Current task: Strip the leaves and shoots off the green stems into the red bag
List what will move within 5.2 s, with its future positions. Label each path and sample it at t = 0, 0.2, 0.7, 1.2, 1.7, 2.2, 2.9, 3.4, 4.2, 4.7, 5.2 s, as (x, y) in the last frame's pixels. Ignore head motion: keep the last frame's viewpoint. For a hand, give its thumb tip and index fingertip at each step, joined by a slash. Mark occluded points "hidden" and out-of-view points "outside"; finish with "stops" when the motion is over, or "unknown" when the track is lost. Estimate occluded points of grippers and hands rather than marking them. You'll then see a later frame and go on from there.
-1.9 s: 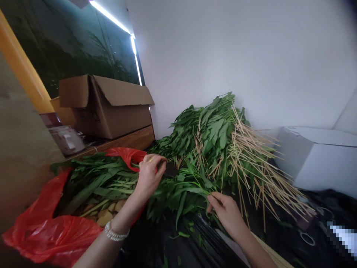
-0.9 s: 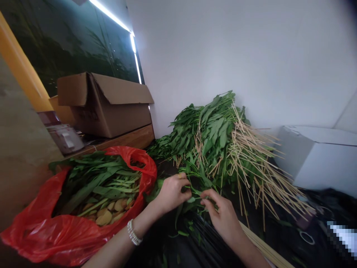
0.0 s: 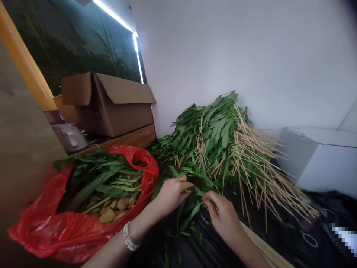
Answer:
leafy green stem: (197, 194) (197, 197) (197, 197) (195, 194) (195, 195) (197, 197) (196, 190) (196, 195) (198, 196) (198, 191) (202, 186)
left hand: (191, 190)/(195, 188) (192, 195)/(194, 194) (190, 195)/(191, 196) (165, 159)/(166, 167) (188, 180)/(184, 181) (193, 198)/(193, 194) (188, 182)/(192, 184) (170, 159)/(171, 166) (196, 197)/(200, 199) (191, 188)/(195, 190) (191, 176)/(193, 177)
right hand: (209, 202)/(203, 203) (209, 202)/(202, 203) (206, 200)/(202, 204) (210, 198)/(203, 194) (210, 198)/(202, 191) (206, 201)/(201, 200) (207, 197)/(204, 199) (212, 197)/(205, 192) (212, 198)/(204, 191) (207, 198)/(205, 200) (211, 193)/(209, 200)

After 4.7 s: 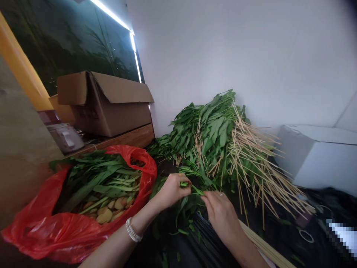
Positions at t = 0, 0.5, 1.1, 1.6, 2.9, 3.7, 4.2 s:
leafy green stem: (195, 190) (200, 185) (199, 192) (200, 195) (195, 193) (197, 200) hidden
left hand: (189, 187)/(193, 189) (189, 175)/(191, 176) (197, 189)/(198, 188) (194, 199)/(193, 197) (175, 159)/(175, 167) (190, 181)/(190, 184) (154, 154)/(157, 160)
right hand: (204, 196)/(202, 199) (208, 192)/(207, 198) (206, 196)/(204, 198) (206, 197)/(205, 205) (205, 195)/(206, 204) (208, 198)/(209, 208) (204, 200)/(207, 211)

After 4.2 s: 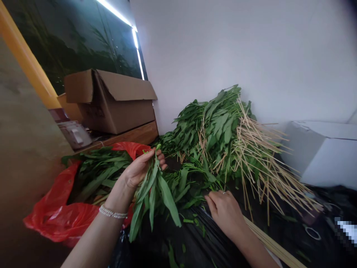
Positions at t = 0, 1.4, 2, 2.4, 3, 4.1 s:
leafy green stem with broad leaves: (200, 175) (206, 176) (198, 175) (202, 164) (204, 170) (207, 167)
left hand: (159, 150)/(161, 156) (196, 171)/(198, 167) (196, 170)/(204, 162) (182, 160)/(182, 149) (189, 163)/(195, 156) (191, 164)/(188, 151)
right hand: (208, 195)/(211, 206) (207, 193)/(208, 203) (201, 192)/(205, 200) (212, 184)/(212, 189) (215, 183)/(217, 188) (224, 180)/(224, 186)

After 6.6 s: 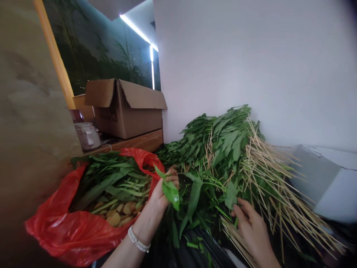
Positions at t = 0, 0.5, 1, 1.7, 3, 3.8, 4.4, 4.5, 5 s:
leafy green stem with broad leaves: (209, 188) (208, 191) (204, 193) (212, 198) (211, 204) (212, 206) (211, 203) (210, 203) (213, 203)
right hand: (234, 206)/(233, 201) (226, 206)/(225, 208) (224, 209)/(222, 211) (223, 209)/(221, 212) (228, 206)/(222, 205) (223, 208)/(223, 211) (228, 207)/(228, 207) stops

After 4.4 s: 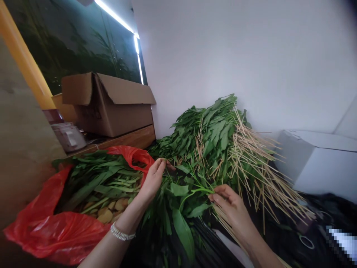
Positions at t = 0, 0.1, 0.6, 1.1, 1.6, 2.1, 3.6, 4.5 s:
leafy green stem with broad leaves: (198, 191) (198, 191) (201, 191) (199, 191) (205, 184) (202, 188) (211, 186) (198, 195)
left hand: (167, 161)/(169, 165) (169, 162)/(171, 166) (195, 194)/(197, 192) (189, 189)/(189, 194) (170, 164)/(169, 168) (185, 173)/(182, 178) (168, 153)/(168, 156) (177, 168)/(181, 162)
right hand: (213, 193)/(214, 193) (213, 193)/(214, 193) (212, 194)/(213, 194) (208, 195)/(210, 197) (220, 189)/(220, 191) (212, 192)/(214, 195) (223, 187)/(221, 199) (207, 198)/(203, 194)

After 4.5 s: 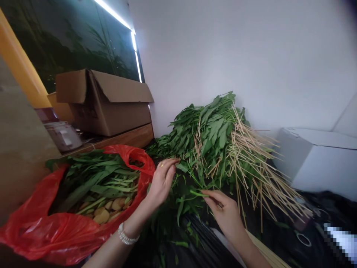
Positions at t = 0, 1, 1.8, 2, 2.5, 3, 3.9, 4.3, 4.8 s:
leafy green stem with broad leaves: (195, 194) (197, 199) (203, 201) (209, 195) hidden hidden hidden hidden hidden
slender leafy green stem: (194, 173) (194, 173) (194, 173) (194, 173) (194, 173) (196, 180) (186, 169) (188, 166) (193, 164)
left hand: (174, 167)/(179, 161) (196, 202)/(200, 208) (202, 198)/(199, 209) (181, 174)/(185, 176) (165, 180)/(169, 174) (194, 179)/(200, 179) (199, 181)/(203, 177) (193, 176)/(199, 168) (190, 171)/(193, 167)
right hand: (205, 197)/(201, 193) (205, 202)/(197, 189) (205, 199)/(206, 210) (210, 193)/(209, 205) (206, 206)/(200, 205) (206, 207)/(199, 207) unknown

